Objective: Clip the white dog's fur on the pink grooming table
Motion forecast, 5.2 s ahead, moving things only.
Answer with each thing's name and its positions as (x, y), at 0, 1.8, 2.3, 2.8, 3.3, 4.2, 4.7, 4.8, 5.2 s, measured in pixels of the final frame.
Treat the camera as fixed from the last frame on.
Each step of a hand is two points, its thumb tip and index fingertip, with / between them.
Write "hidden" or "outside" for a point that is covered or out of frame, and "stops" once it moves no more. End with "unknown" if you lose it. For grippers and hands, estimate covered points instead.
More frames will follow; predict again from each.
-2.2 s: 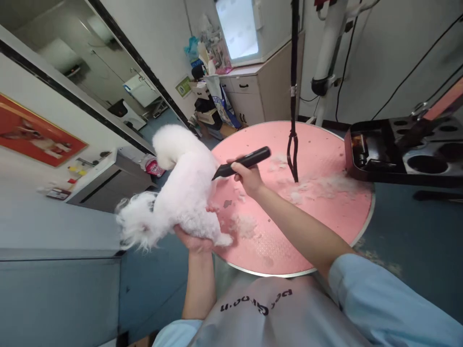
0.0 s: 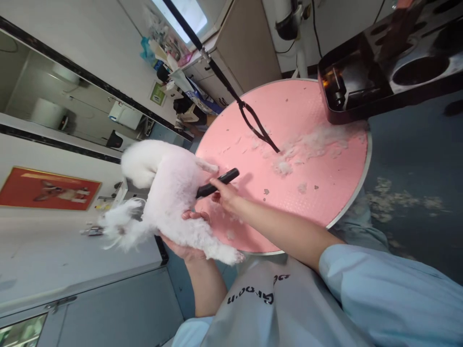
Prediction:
black and white electric hair clipper: (217, 183) (218, 164) (216, 176) (215, 176) (213, 176) (206, 161) (189, 179) (199, 178) (205, 166)
small fluffy white dog: (172, 193) (170, 190) (169, 191) (170, 193) (169, 193) (171, 188) (165, 187) (169, 185) (184, 180)
left hand: (157, 229)/(181, 213) (161, 238)/(175, 220) (170, 235)/(175, 217) (160, 228)/(176, 212) (163, 230)/(180, 212) (167, 231)/(187, 217) (172, 226)/(193, 213) unknown
right hand: (209, 180)/(213, 185) (212, 161)/(214, 167) (212, 171)/(214, 177) unknown

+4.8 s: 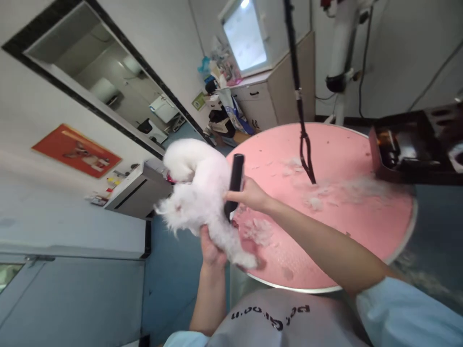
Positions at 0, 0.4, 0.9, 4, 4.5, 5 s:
black and white electric hair clipper: (234, 186) (246, 178) (266, 190) (252, 170) (257, 178) (271, 215)
small fluffy white dog: (203, 184) (218, 181) hidden hidden hidden (213, 171)
right hand: (220, 190)/(228, 187) (230, 190)/(237, 189) (249, 204)/(256, 192) (244, 184)/(254, 173) (253, 195)/(260, 182) (268, 205)/(273, 212)

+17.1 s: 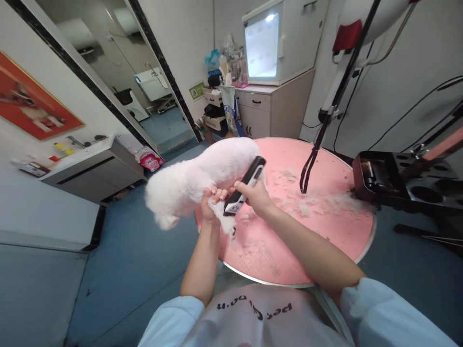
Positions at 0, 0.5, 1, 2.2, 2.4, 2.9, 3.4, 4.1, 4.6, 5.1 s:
black and white electric hair clipper: (245, 186) (233, 201) (218, 179) (210, 250) (226, 250) (236, 238) (186, 234) (203, 212) (210, 211) (196, 202)
small fluffy white dog: (210, 172) (207, 171) (199, 174) (211, 172) (211, 171) (220, 173) (221, 174) (212, 169) stops
left hand: (207, 185)/(211, 194) (206, 185)/(212, 194) (204, 185)/(215, 181) (224, 230)/(220, 235) (220, 229)/(213, 237) (182, 217)/(176, 227) (184, 221)/(177, 231) (171, 229)/(167, 242) (172, 229)/(166, 244) (165, 223)/(155, 242)
right hand: (234, 184)/(237, 188) (223, 205)/(221, 197) (207, 188)/(213, 183) (213, 259)/(211, 249) (214, 262)/(217, 254) (230, 237)/(226, 219) (180, 221)/(183, 222) (200, 199)/(204, 206) (204, 198)/(208, 203) (194, 215)/(196, 201)

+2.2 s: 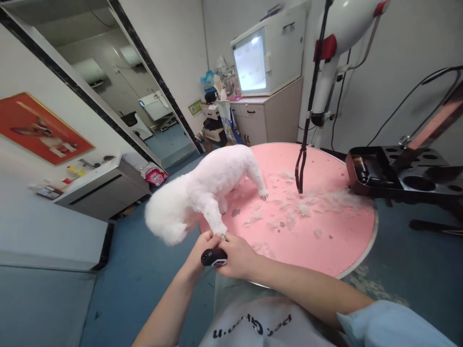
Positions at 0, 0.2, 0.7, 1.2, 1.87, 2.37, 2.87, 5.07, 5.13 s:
black and white electric hair clipper: (214, 257) (229, 256) (237, 242) (189, 242) (205, 219) (211, 218) (198, 211) (203, 216) (201, 213)
left hand: (225, 235)/(223, 242) (221, 235)/(216, 243) (183, 223)/(179, 234) (185, 226)/(180, 237) (174, 235)/(171, 249) (175, 235)/(170, 251) (167, 229)/(160, 249) (172, 241)/(163, 257) (172, 239)/(163, 255)
right hand: (218, 267)/(215, 257) (218, 268)/(220, 260) (231, 241)/(227, 224) (183, 229)/(186, 230) (200, 207)/(205, 214) (205, 206)/(208, 210) (196, 223)/(198, 210) (209, 227)/(204, 216) (204, 225)/(201, 212)

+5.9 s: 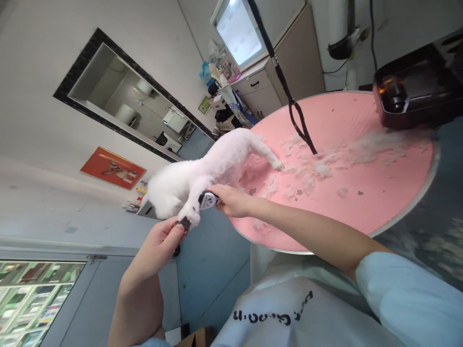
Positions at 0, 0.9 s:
black and white electric hair clipper: (211, 200) (227, 192)
left hand: (185, 224)/(179, 237) (199, 250)/(193, 262)
right hand: (217, 207)/(204, 196) (229, 197)/(220, 199)

